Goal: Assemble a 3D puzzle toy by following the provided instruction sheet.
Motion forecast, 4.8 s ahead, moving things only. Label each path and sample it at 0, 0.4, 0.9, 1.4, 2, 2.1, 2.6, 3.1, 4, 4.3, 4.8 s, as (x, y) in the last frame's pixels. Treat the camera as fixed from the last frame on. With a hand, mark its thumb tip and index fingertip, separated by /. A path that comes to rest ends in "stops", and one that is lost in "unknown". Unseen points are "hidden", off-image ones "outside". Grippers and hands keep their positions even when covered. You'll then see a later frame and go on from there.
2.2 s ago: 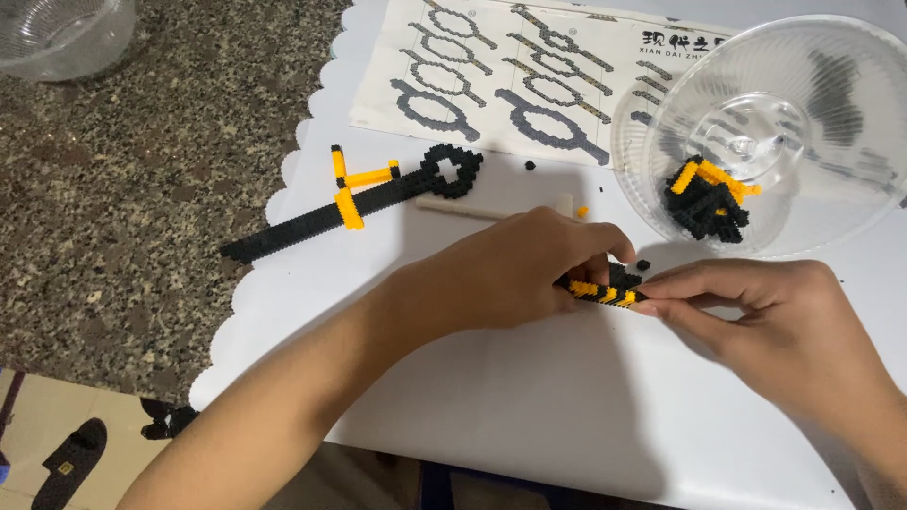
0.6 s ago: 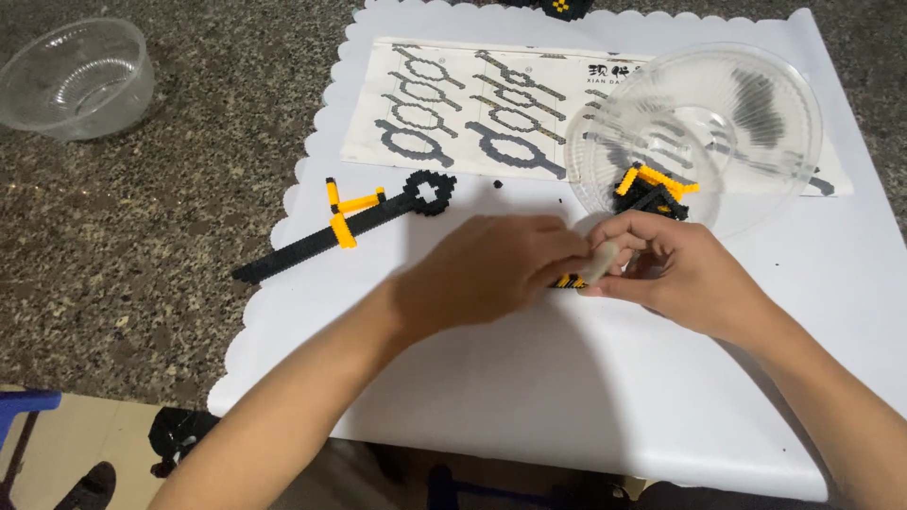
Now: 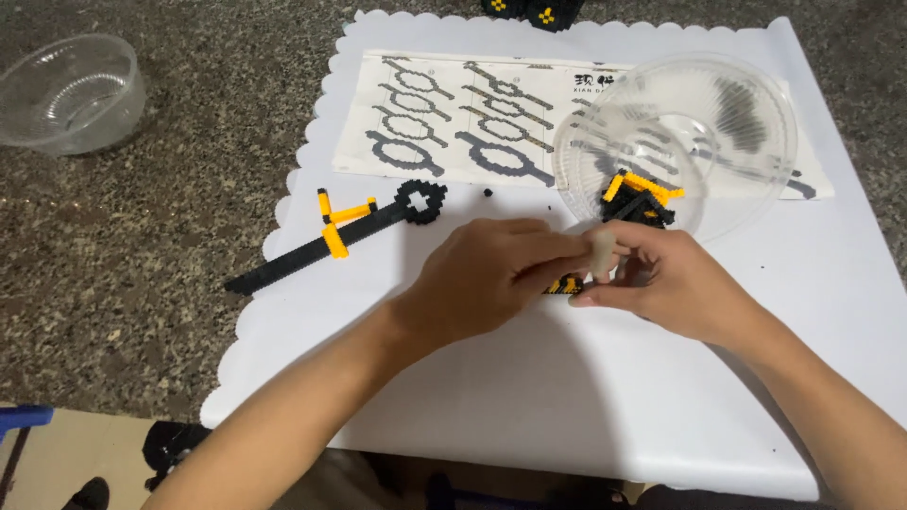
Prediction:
black brick block with yellow letters: (563, 285) (544, 282) (577, 252) (567, 243) (573, 246) (576, 238) (589, 239) (585, 245) (584, 244) (595, 235) (596, 236)
white plastic brick separator: (602, 255) (514, 218) (508, 268) stops
left hand: (570, 261)/(587, 256) (523, 213)/(507, 218) (562, 292)/(576, 216) (557, 268)/(570, 224) (559, 278)/(576, 226) (564, 273)/(575, 218) (569, 263)/(586, 230) (570, 272)/(585, 247) (561, 276)/(592, 228) (568, 277)/(586, 204) (568, 271)/(594, 246)
right hand: (575, 299)/(585, 277) (583, 287)/(585, 278) (625, 255)/(611, 231) (600, 272)/(601, 226) (609, 261)/(602, 216) (612, 250)/(618, 185) (605, 249)/(582, 192) (603, 255)/(575, 198) (604, 253)/(579, 198) (617, 242)/(595, 181) (620, 245)/(599, 181)

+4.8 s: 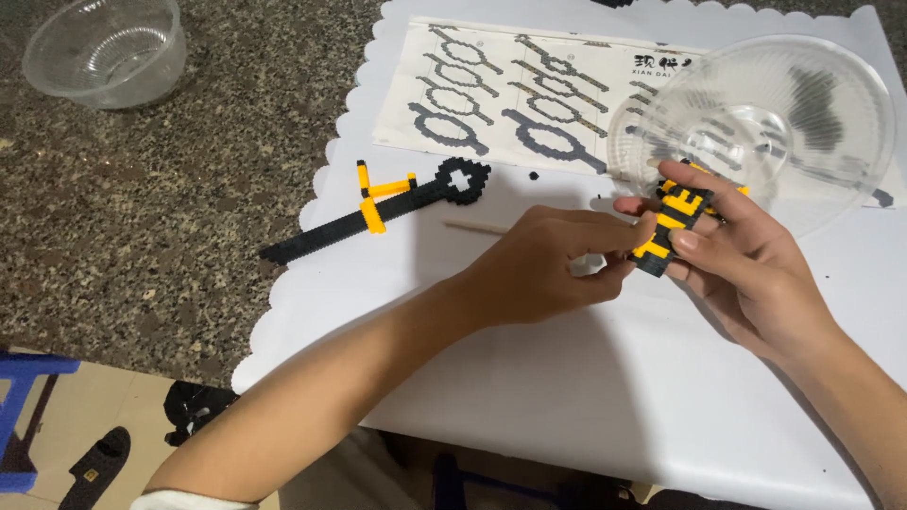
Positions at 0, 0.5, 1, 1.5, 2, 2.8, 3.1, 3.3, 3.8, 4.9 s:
black brick block with yellow letters: (669, 227) (670, 222) (672, 230) (653, 237) (652, 253) (644, 266) (640, 272) stops
narrow black and yellow striped brick strip: hidden hidden hidden hidden hidden (627, 221) (628, 229) (632, 243) (662, 239) (659, 228)
left hand: (621, 263)/(655, 239) (622, 264)/(659, 238) (636, 251)/(649, 225) (636, 271)/(636, 243) (628, 280)/(630, 246) (605, 239)/(619, 221) (613, 255)/(623, 228) (620, 263)/(625, 233) (626, 268)/(648, 227) (617, 263)/(631, 256)
right hand: (681, 239)/(661, 169) (682, 236)/(666, 172) (680, 244)/(671, 176) (661, 259)/(654, 183) (646, 277)/(632, 219) (625, 300)/(667, 268) (610, 305)/(632, 222) (622, 303)/(648, 206) (651, 299)/(689, 198) (656, 264)/(676, 193)

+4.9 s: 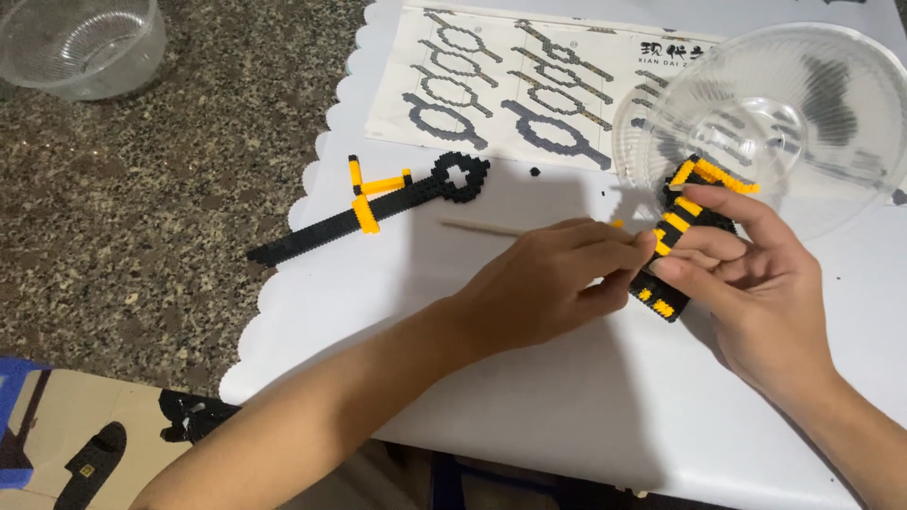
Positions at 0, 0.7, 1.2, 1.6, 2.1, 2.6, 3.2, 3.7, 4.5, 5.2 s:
narrow black and yellow striped brick strip: (670, 231) (649, 239) (650, 238) (650, 235) (645, 238) (643, 235) (658, 237) (681, 249) (688, 256) (694, 245)
left hand: (626, 269)/(641, 263) (615, 271)/(606, 282) (614, 268)/(638, 213) (618, 266)/(642, 217) (638, 264)/(638, 237) (644, 256)/(646, 234) (635, 239)/(661, 216) (654, 260)/(678, 238) (656, 268)/(685, 257) (673, 267)/(697, 224)
right hand: (666, 269)/(688, 192) (647, 272)/(661, 210) (652, 275)/(670, 200) (648, 282)/(667, 190) (641, 293)/(657, 197) (649, 276)/(638, 201) (697, 236)/(661, 280) (715, 242)/(660, 268) (712, 266)/(706, 282) (723, 239)/(677, 247)

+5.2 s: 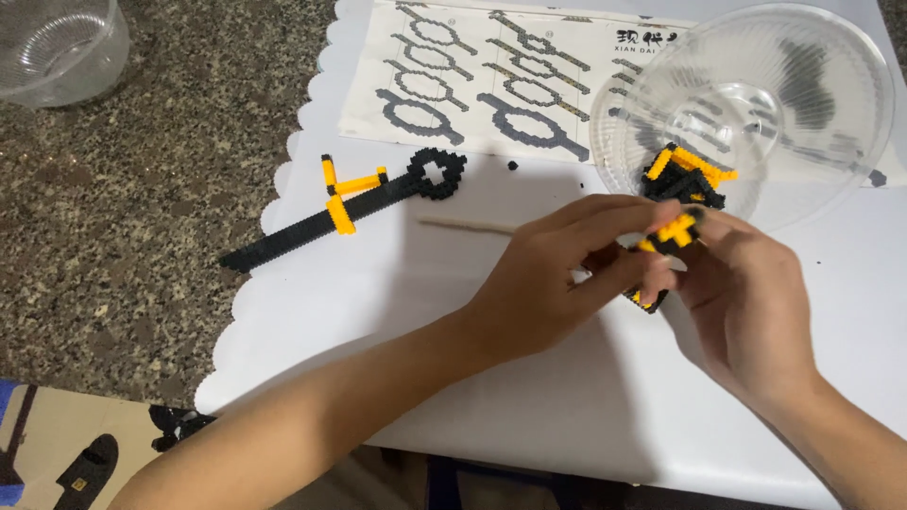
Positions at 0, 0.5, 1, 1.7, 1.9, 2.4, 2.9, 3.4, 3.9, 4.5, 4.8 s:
narrow black and yellow striped brick strip: (667, 235) (658, 224) (664, 224) (676, 235) (677, 236) (666, 217) (671, 226) (670, 229) (678, 236) (665, 218) (661, 218)
left hand: (646, 259)/(668, 215) (632, 248)/(645, 200) (647, 251)/(666, 199) (659, 274)/(670, 214) (662, 277)/(666, 213) (643, 251)/(649, 190) (648, 259)/(657, 196) (649, 263)/(654, 201) (653, 270)/(661, 210) (647, 247)/(634, 237) (650, 252)/(638, 233)
right hand: (698, 229)/(653, 238) (685, 230)/(651, 220) (677, 230)/(652, 214) (687, 240)/(670, 231) (686, 243)/(671, 236) (682, 228)/(653, 199) (679, 236)/(670, 200) (684, 243)/(668, 203) (680, 257)/(670, 193) (691, 226)/(682, 171) (685, 234)/(682, 178)

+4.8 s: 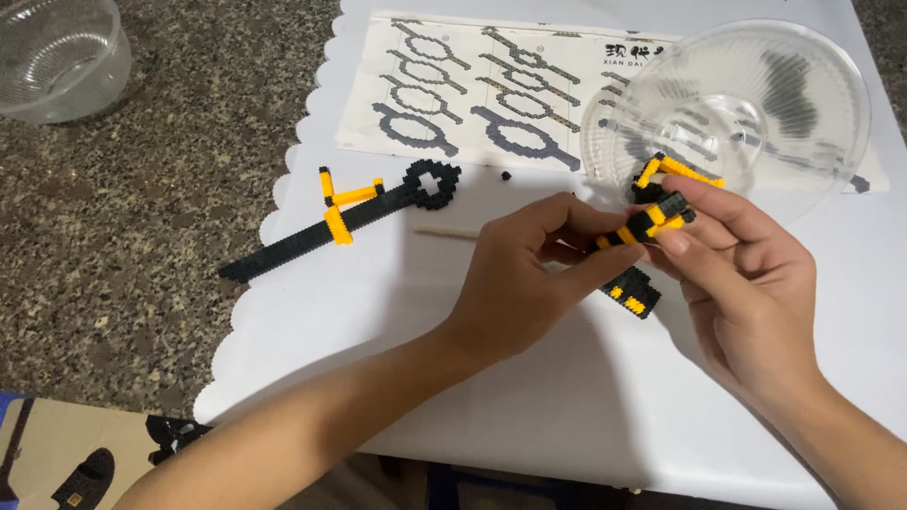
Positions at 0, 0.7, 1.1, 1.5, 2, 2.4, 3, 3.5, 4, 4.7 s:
narrow black and yellow striped brick strip: (646, 224) (647, 226) (640, 224) (633, 222) (629, 224) (629, 220) (582, 173) (613, 213) (633, 227) (647, 238)
left hand: (635, 257)/(624, 239) (641, 261)/(607, 264) (631, 257)/(606, 256) (629, 262)/(605, 246) (624, 253)/(607, 227) (611, 239)/(621, 216) (580, 198)/(578, 188) (606, 242)/(615, 188) (624, 256)/(627, 209) (630, 262)/(636, 218)
right hand: (670, 240)/(666, 186) (666, 235)/(649, 201) (659, 236)/(642, 194) (653, 236)/(647, 199) (661, 224)/(653, 207) (648, 237)/(648, 214) (614, 254)/(614, 220) (640, 249)/(633, 215) (649, 249)/(642, 207) (656, 249)/(642, 210)

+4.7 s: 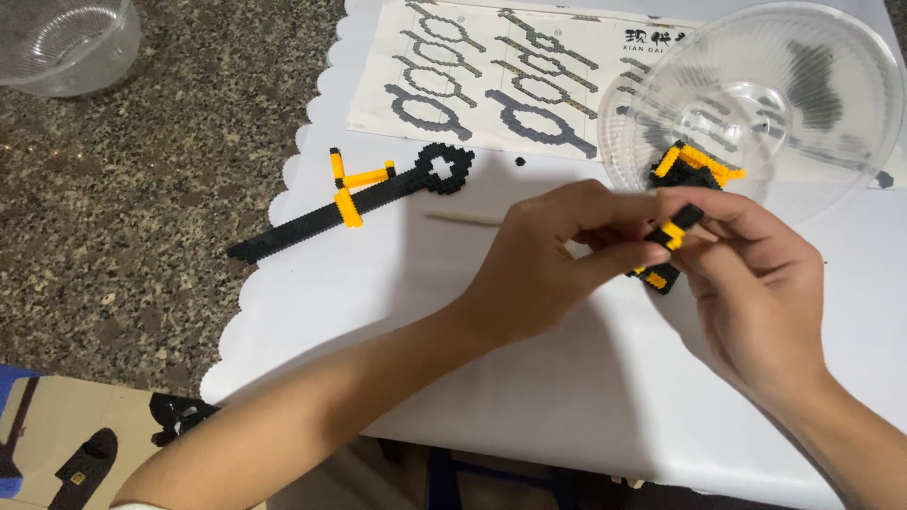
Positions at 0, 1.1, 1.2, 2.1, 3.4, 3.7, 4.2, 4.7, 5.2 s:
narrow black and yellow striped brick strip: (673, 231) (670, 222) (666, 227) (648, 255) (667, 235) (649, 226) (616, 214) (603, 212) (626, 257)
left hand: (657, 255)/(665, 210) (632, 238)/(635, 211) (633, 240)/(642, 218) (617, 252)/(619, 268) (581, 215)/(587, 206) (570, 246)/(592, 232) (597, 224)/(615, 204) (582, 225)/(584, 215) (603, 260)/(603, 248)
right hand: (680, 244)/(667, 203) (690, 220)/(660, 218) (688, 218)/(667, 228) (667, 240)/(654, 234) (676, 226)/(687, 196) (689, 232)/(687, 209) (632, 297)/(633, 201) (629, 324)/(626, 224) (651, 296)/(630, 197)

